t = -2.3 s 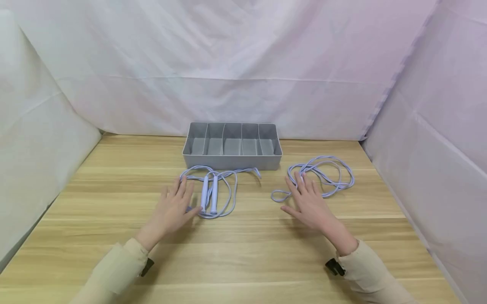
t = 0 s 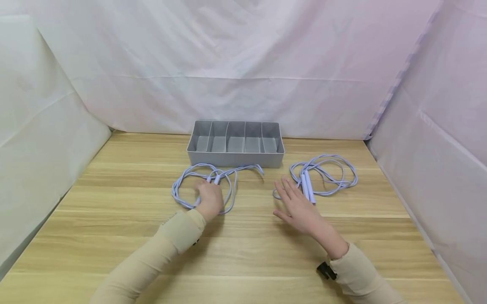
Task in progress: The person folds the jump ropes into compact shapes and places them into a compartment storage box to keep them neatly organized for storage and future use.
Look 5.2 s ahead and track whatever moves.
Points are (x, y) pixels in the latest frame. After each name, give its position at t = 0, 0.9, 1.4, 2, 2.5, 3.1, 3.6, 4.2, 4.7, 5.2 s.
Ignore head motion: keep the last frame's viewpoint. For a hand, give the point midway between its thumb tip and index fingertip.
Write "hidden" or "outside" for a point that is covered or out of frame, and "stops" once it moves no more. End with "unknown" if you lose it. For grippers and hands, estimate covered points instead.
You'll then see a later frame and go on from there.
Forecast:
lavender jump rope: (215, 182) (213, 183) (204, 181) (210, 183) (211, 189) (214, 197) (216, 195) (217, 183) (201, 155) (199, 149)
left hand: (213, 194) (206, 192) (200, 191) (214, 187) (215, 192) (218, 208) (218, 212) (217, 202) (206, 170) (207, 160)

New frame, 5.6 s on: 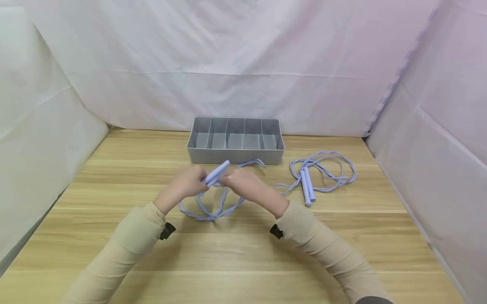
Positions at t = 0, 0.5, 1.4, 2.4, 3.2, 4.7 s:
lavender jump rope: (215, 176) (218, 185) (229, 190) (222, 173) (191, 151) (223, 179)
left hand: (206, 187) (206, 189) (219, 188) (213, 176) (184, 159) (212, 179)
right hand: (224, 186) (226, 184) (229, 179) (225, 174) (227, 179) (222, 165)

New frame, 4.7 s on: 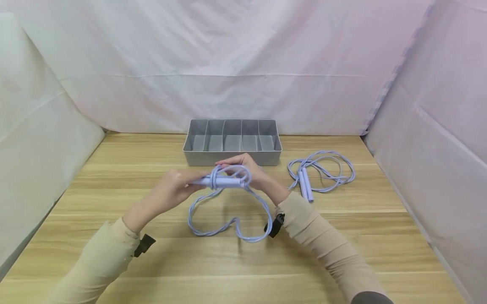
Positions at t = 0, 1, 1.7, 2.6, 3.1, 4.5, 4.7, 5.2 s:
lavender jump rope: (219, 182) (209, 159) (203, 156) (224, 195) (231, 192) (205, 144) (201, 139) (203, 138)
left hand: (207, 181) (202, 164) (198, 167) (215, 200) (225, 196) (202, 152) (198, 147) (197, 144)
right hand: (218, 167) (217, 174) (226, 187) (226, 178) (229, 173) (218, 170) (210, 171) (216, 163)

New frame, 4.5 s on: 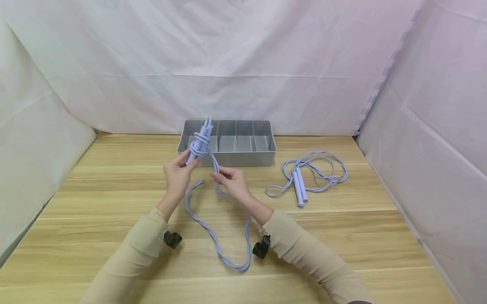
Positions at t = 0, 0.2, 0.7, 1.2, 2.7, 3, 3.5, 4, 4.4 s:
lavender jump rope: (200, 145) (196, 140) (198, 139) (209, 158) (209, 173) (205, 167) (154, 115) (169, 137) hidden
left hand: (197, 153) (193, 148) (192, 145) (194, 159) (199, 180) (197, 174) (155, 128) (160, 141) unknown
right hand: (213, 171) (206, 172) (212, 164) (212, 165) (213, 166) (211, 166) (199, 180) (196, 166) unknown

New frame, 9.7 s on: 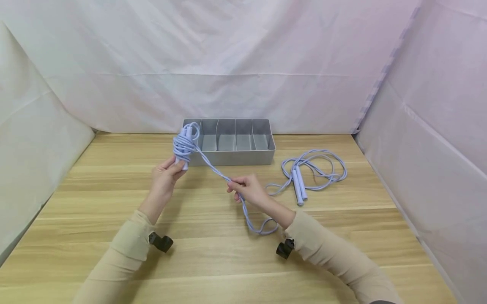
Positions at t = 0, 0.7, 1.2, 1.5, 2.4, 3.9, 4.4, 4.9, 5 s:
lavender jump rope: (184, 146) (193, 162) (227, 198) (235, 206) (223, 177) (209, 163) (199, 160) (201, 168) (201, 168)
left hand: (179, 158) (185, 172) (218, 201) (224, 209) (214, 187) (199, 174) (190, 171) (192, 175) (192, 176)
right hand: (228, 184) (223, 199) (226, 170) (237, 156) (241, 165) (227, 195) (224, 204) (228, 203) (230, 198)

